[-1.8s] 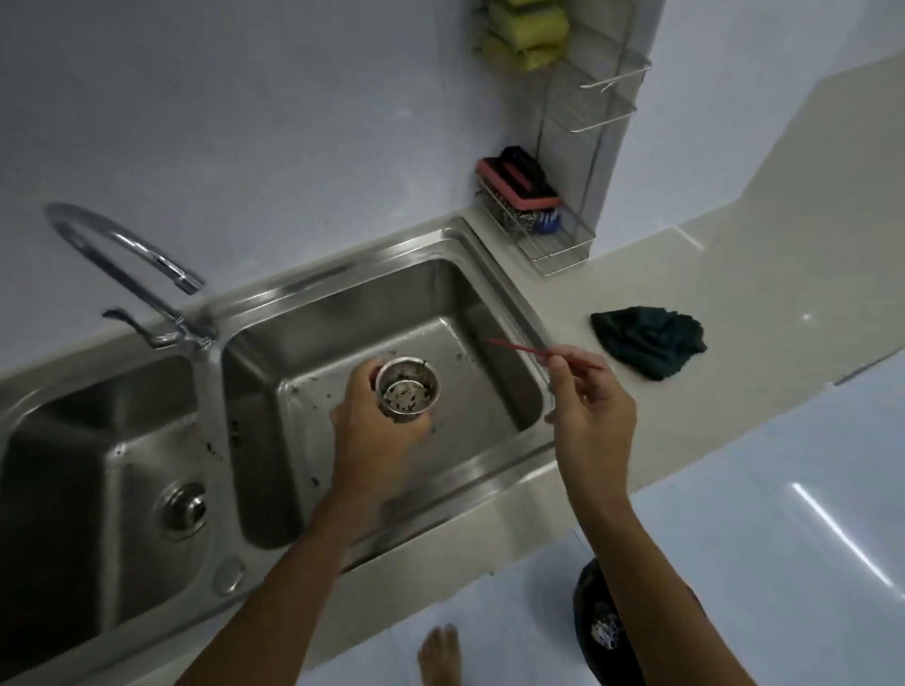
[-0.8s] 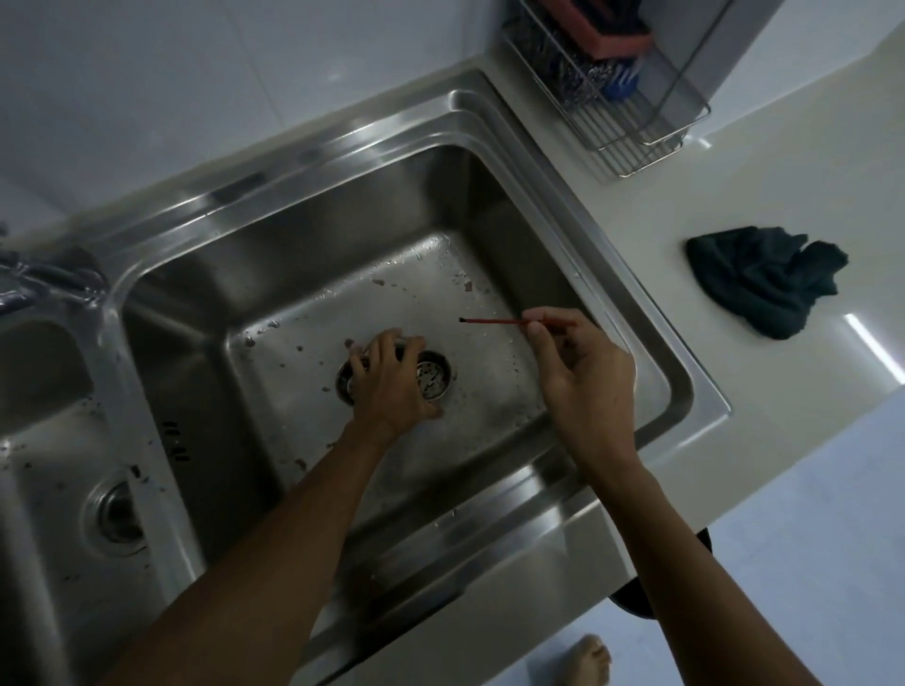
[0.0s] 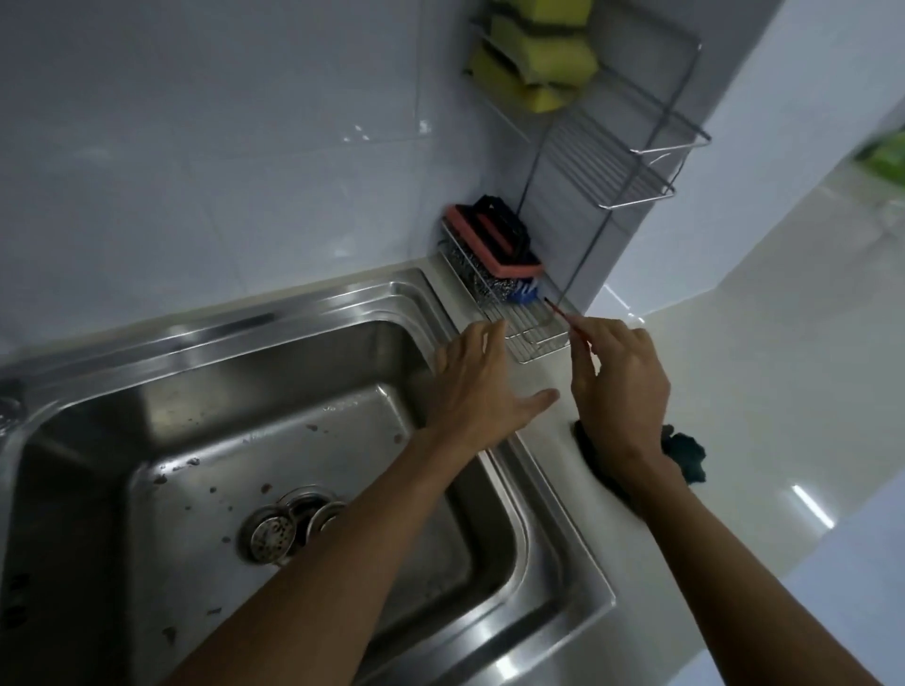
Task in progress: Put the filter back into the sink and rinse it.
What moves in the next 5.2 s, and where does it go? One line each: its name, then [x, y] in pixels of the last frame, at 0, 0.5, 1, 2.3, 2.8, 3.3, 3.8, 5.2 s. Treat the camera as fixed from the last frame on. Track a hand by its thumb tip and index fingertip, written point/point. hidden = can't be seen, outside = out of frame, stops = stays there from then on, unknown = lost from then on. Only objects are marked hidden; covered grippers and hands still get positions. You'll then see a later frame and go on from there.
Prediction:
metal sink strainer basket: [269, 536] [269, 536] [269, 536] [269, 536] [269, 536] [255, 538] [237, 540] [209, 537]
thin red stick tool: [564, 315] [541, 301] hidden hidden hidden hidden hidden hidden
left hand: [559, 389]/[503, 313] [537, 389]/[480, 321] [418, 410]/[357, 338] outside outside [89, 470]/[76, 430] [75, 486]/[69, 443] [143, 624]/[138, 569]
right hand: [577, 334]/[572, 318] [549, 320]/[549, 309] [465, 340]/[491, 295] outside outside [241, 580]/[281, 500] [215, 574]/[259, 501] [230, 504]/[220, 539]

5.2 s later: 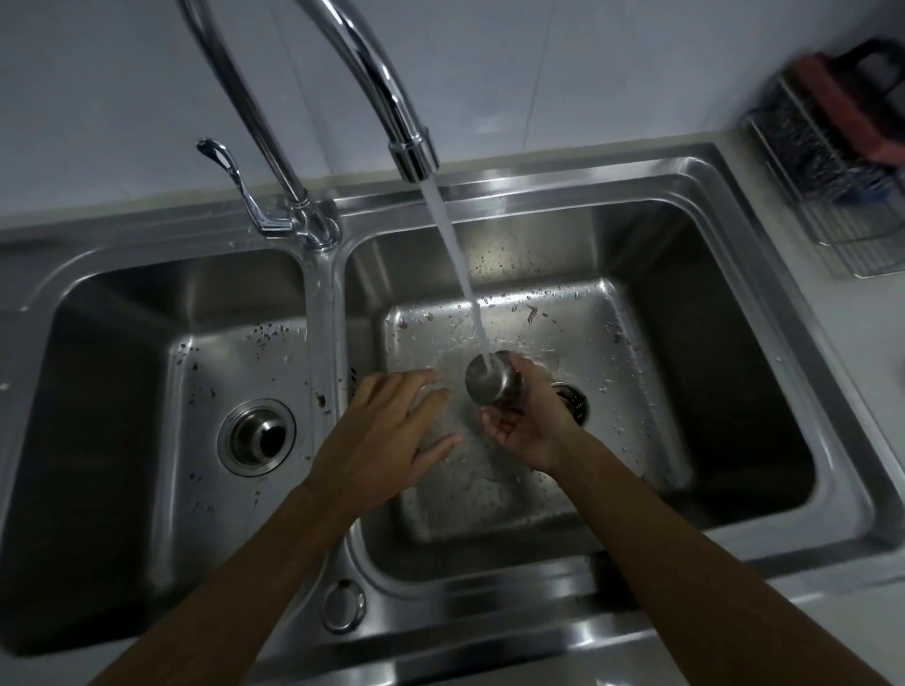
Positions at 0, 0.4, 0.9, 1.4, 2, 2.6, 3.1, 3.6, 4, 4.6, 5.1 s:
metal sink strainer basket: [570, 405] [570, 405] [570, 405] [557, 407] [492, 379] [505, 378] [493, 374] [490, 374] [486, 383] [532, 398] [519, 473]
metal sink strainer basket: [492, 379] [494, 435] [462, 429] [468, 435] stops
right hand: [503, 357]/[479, 385] [480, 450]/[508, 421] [460, 460]/[473, 405] [558, 439]/[562, 365] [481, 403]/[501, 355] [516, 357]/[485, 399] [480, 366]/[496, 373] [477, 406]/[503, 344] [470, 415]/[500, 355] [515, 423]/[547, 361] [526, 504]/[528, 433]

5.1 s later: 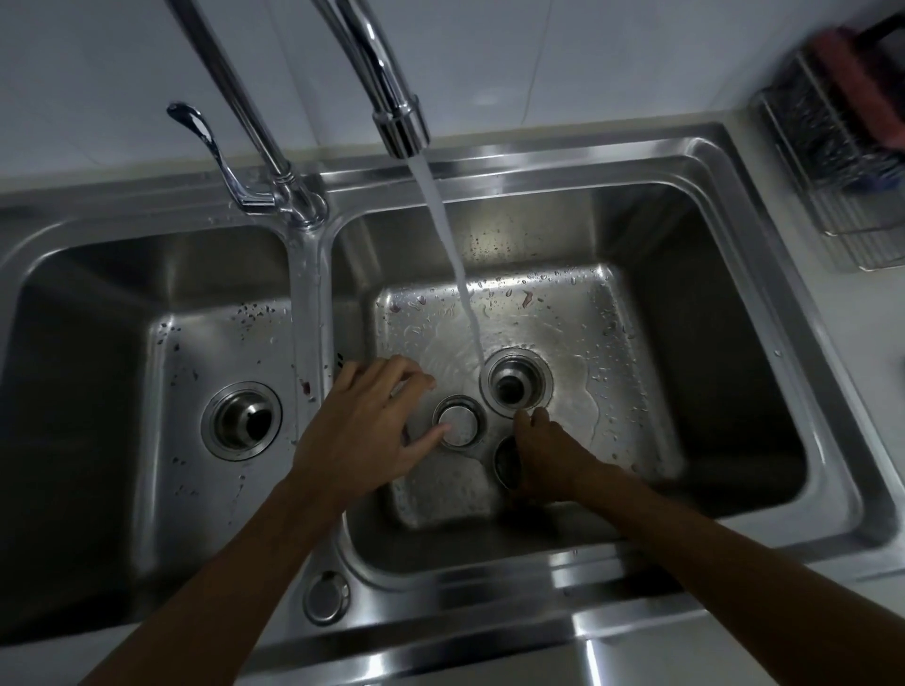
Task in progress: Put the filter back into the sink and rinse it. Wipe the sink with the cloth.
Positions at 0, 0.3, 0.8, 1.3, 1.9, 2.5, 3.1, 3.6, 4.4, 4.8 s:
dark green cloth: outside outside outside outside outside outside outside outside [743, 347] [381, 370]
left hand: [444, 425]/[423, 382] [444, 424]/[426, 382] [261, 219]/[205, 153] [210, 158]/[181, 83] [213, 203]/[188, 118] [225, 209]/[192, 116] [376, 292]/[299, 210] outside/[871, 352] [672, 466]/[608, 386] [449, 530]/[423, 479]
right hand: [515, 492]/[519, 420] [504, 475]/[515, 405] [331, 266]/[315, 228] [285, 218]/[288, 184] [265, 242]/[286, 199] [292, 210]/[287, 189] [444, 256]/[443, 229] outside [773, 380]/[766, 324] [408, 386]/[389, 354]

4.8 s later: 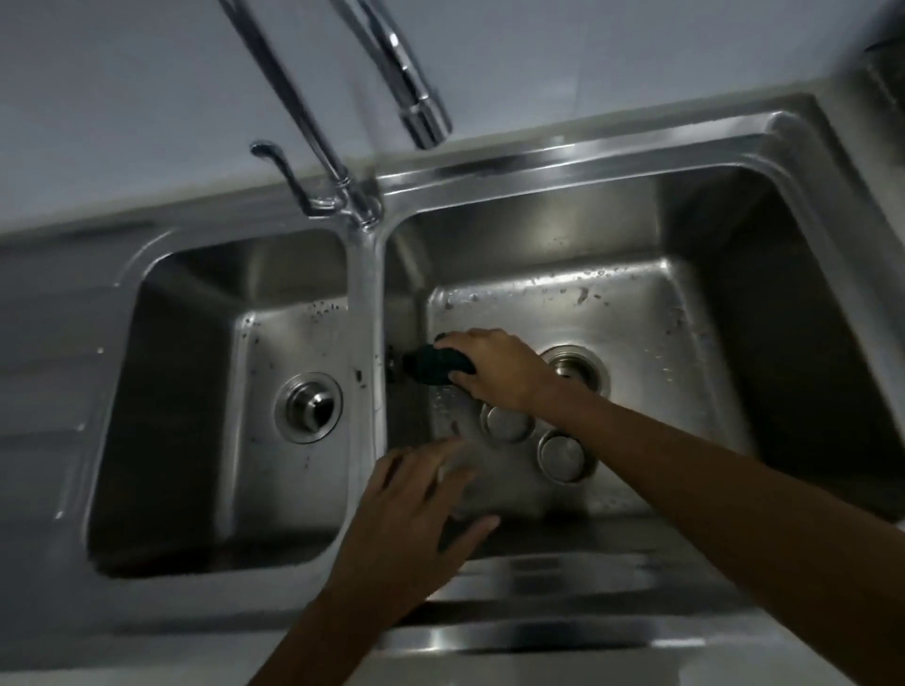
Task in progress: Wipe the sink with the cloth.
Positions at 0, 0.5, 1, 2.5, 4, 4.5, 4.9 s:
dark green cloth: [431, 364] [450, 311] [660, 302] [565, 502] [511, 332] [312, 441] [296, 289]
left hand: [488, 520]/[465, 468] [486, 495]/[462, 434] [486, 497]/[457, 435] [455, 467]/[439, 411] [470, 478]/[450, 413] [420, 496]/[327, 419] [413, 509]/[305, 429]
right hand: [455, 379]/[439, 347] [452, 332]/[437, 298] [672, 337]/[672, 287] [612, 510]/[578, 500] [527, 359]/[505, 312] [394, 469]/[338, 411] [340, 288]/[332, 262]

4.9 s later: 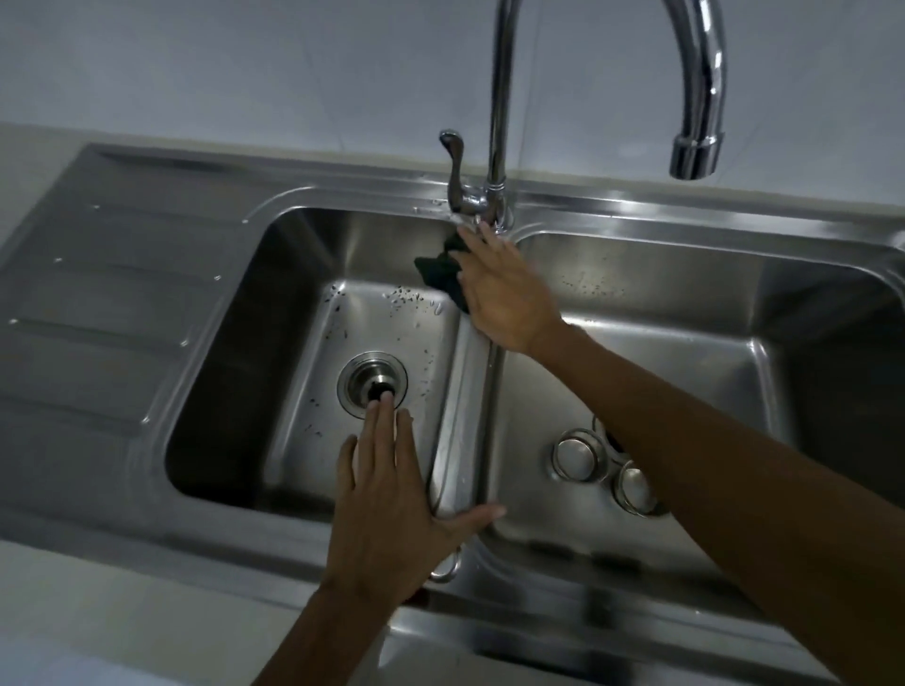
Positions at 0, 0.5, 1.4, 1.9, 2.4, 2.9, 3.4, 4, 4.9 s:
dark green cloth: [447, 272] [477, 251] [280, 534] [243, 467] [327, 307] [361, 297] [410, 330] [359, 401] [379, 353]
left hand: [503, 509]/[400, 404] [501, 516]/[409, 410] [214, 487]/[158, 414] [221, 363]/[197, 304] [222, 359]/[208, 317] [223, 359]/[206, 317] [218, 358]/[205, 314] [229, 361]/[203, 311] [229, 360]/[204, 310]
right hand: [462, 282]/[456, 256] [499, 270]/[497, 238] [308, 559]/[280, 508] [248, 476]/[250, 451] [327, 322]/[343, 286] [378, 316]/[366, 280] [394, 341]/[433, 319] [368, 431]/[367, 379] [387, 380]/[408, 327]

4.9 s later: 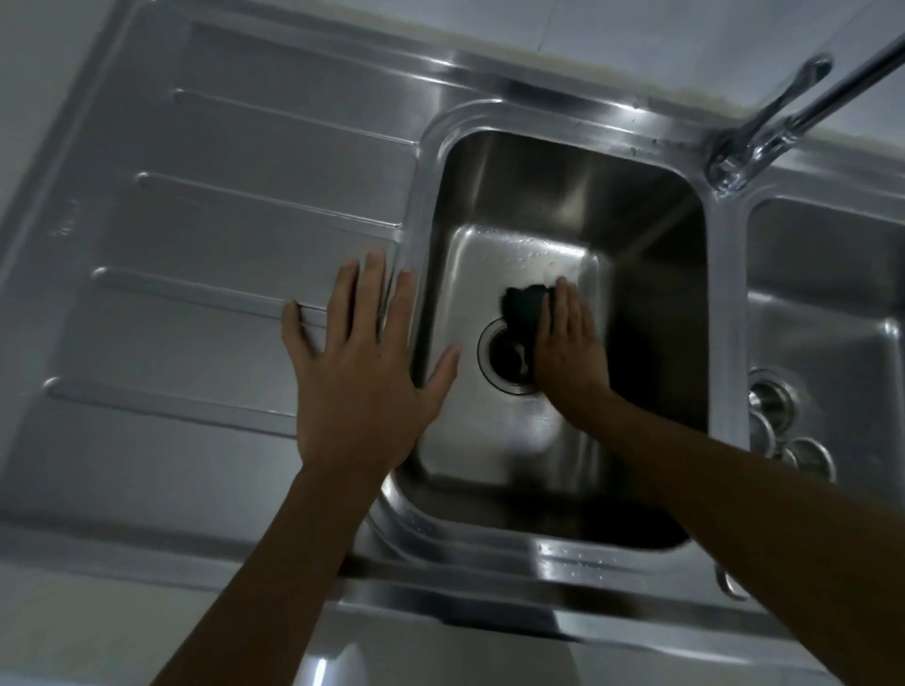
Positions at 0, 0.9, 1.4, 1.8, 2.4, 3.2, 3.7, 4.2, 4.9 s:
dark green cloth: [525, 317] [506, 353] [500, 376] [469, 341] [563, 350] [414, 463] [652, 498] outside outside
left hand: [448, 342]/[394, 271] [445, 345]/[395, 270] [438, 344]/[390, 272] [437, 346]/[392, 274] [442, 344]/[393, 270] [443, 340]/[397, 272] [628, 481]/[555, 397] outside outside
right hand: [534, 348]/[567, 290] [519, 379]/[513, 365] [510, 354]/[511, 362] [429, 401]/[443, 347] [532, 404]/[566, 357] [431, 477]/[422, 451] [689, 494]/[662, 493] outside outside

